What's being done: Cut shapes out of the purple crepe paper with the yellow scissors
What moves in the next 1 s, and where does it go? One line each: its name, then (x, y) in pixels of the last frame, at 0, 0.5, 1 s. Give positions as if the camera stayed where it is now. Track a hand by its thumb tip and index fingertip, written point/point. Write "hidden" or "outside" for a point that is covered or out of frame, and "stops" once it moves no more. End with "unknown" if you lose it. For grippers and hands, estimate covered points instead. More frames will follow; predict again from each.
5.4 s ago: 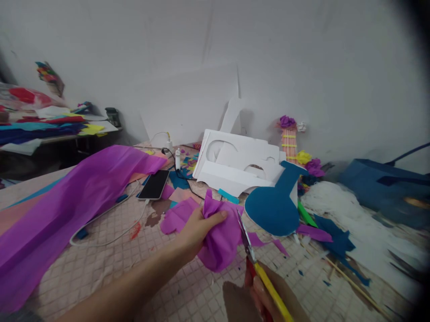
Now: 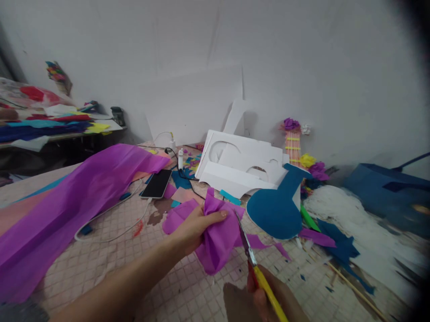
right hand: (245, 284)/(251, 297) (252, 287)/(249, 295) (255, 284)/(251, 296)

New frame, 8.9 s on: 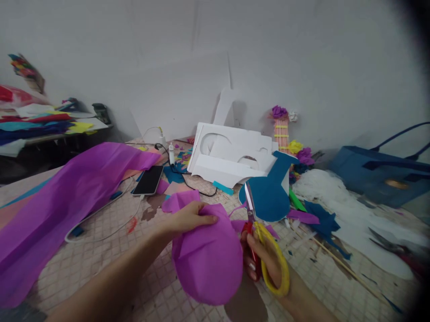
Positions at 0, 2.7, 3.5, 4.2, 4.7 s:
yellow and red scissors: (256, 230) (258, 225) (254, 224) (253, 223) (253, 220)
purple crepe paper cutout: (205, 250) (202, 202) (203, 207) (201, 213) (204, 221)
left hand: (220, 219)/(213, 222) (180, 164)/(182, 151) (197, 196)/(193, 193) (193, 202)/(193, 193) (191, 222)/(193, 216)
right hand: (247, 233)/(242, 242) (244, 238)/(249, 234) (241, 236)/(245, 239) (241, 232)/(246, 237) (238, 227)/(245, 228)

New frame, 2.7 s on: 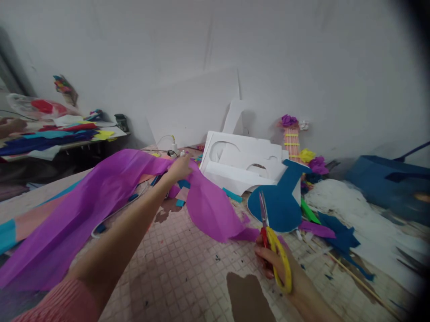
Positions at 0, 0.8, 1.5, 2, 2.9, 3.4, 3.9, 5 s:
yellow and red scissors: (268, 233) (263, 232) (263, 230) (263, 228) (255, 230) (259, 230) hidden (269, 227)
purple crepe paper cutout: (212, 207) (212, 212) (211, 218) (213, 226) (212, 256) (214, 260) (219, 258) (221, 257)
left hand: (191, 170)/(194, 158) (207, 201)/(203, 198) (204, 207)/(203, 198) (201, 226)/(203, 220) (192, 268)/(196, 257) (230, 235)/(238, 228) (237, 229)/(239, 229) (231, 234)/(237, 225)
right hand: (254, 245)/(258, 242) (250, 243)/(254, 247) (250, 239)/(255, 245) (247, 233)/(254, 236) (246, 243)/(251, 239) (247, 243)/(255, 241) unknown

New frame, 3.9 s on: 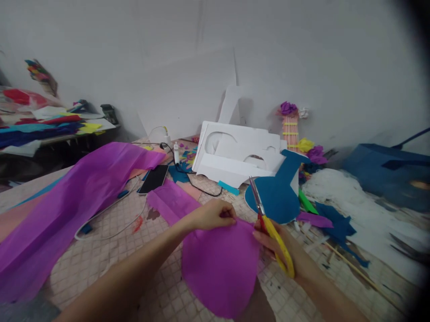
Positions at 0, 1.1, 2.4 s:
left hand: (234, 224)/(235, 224) (228, 230)/(234, 221) (227, 233)/(238, 231)

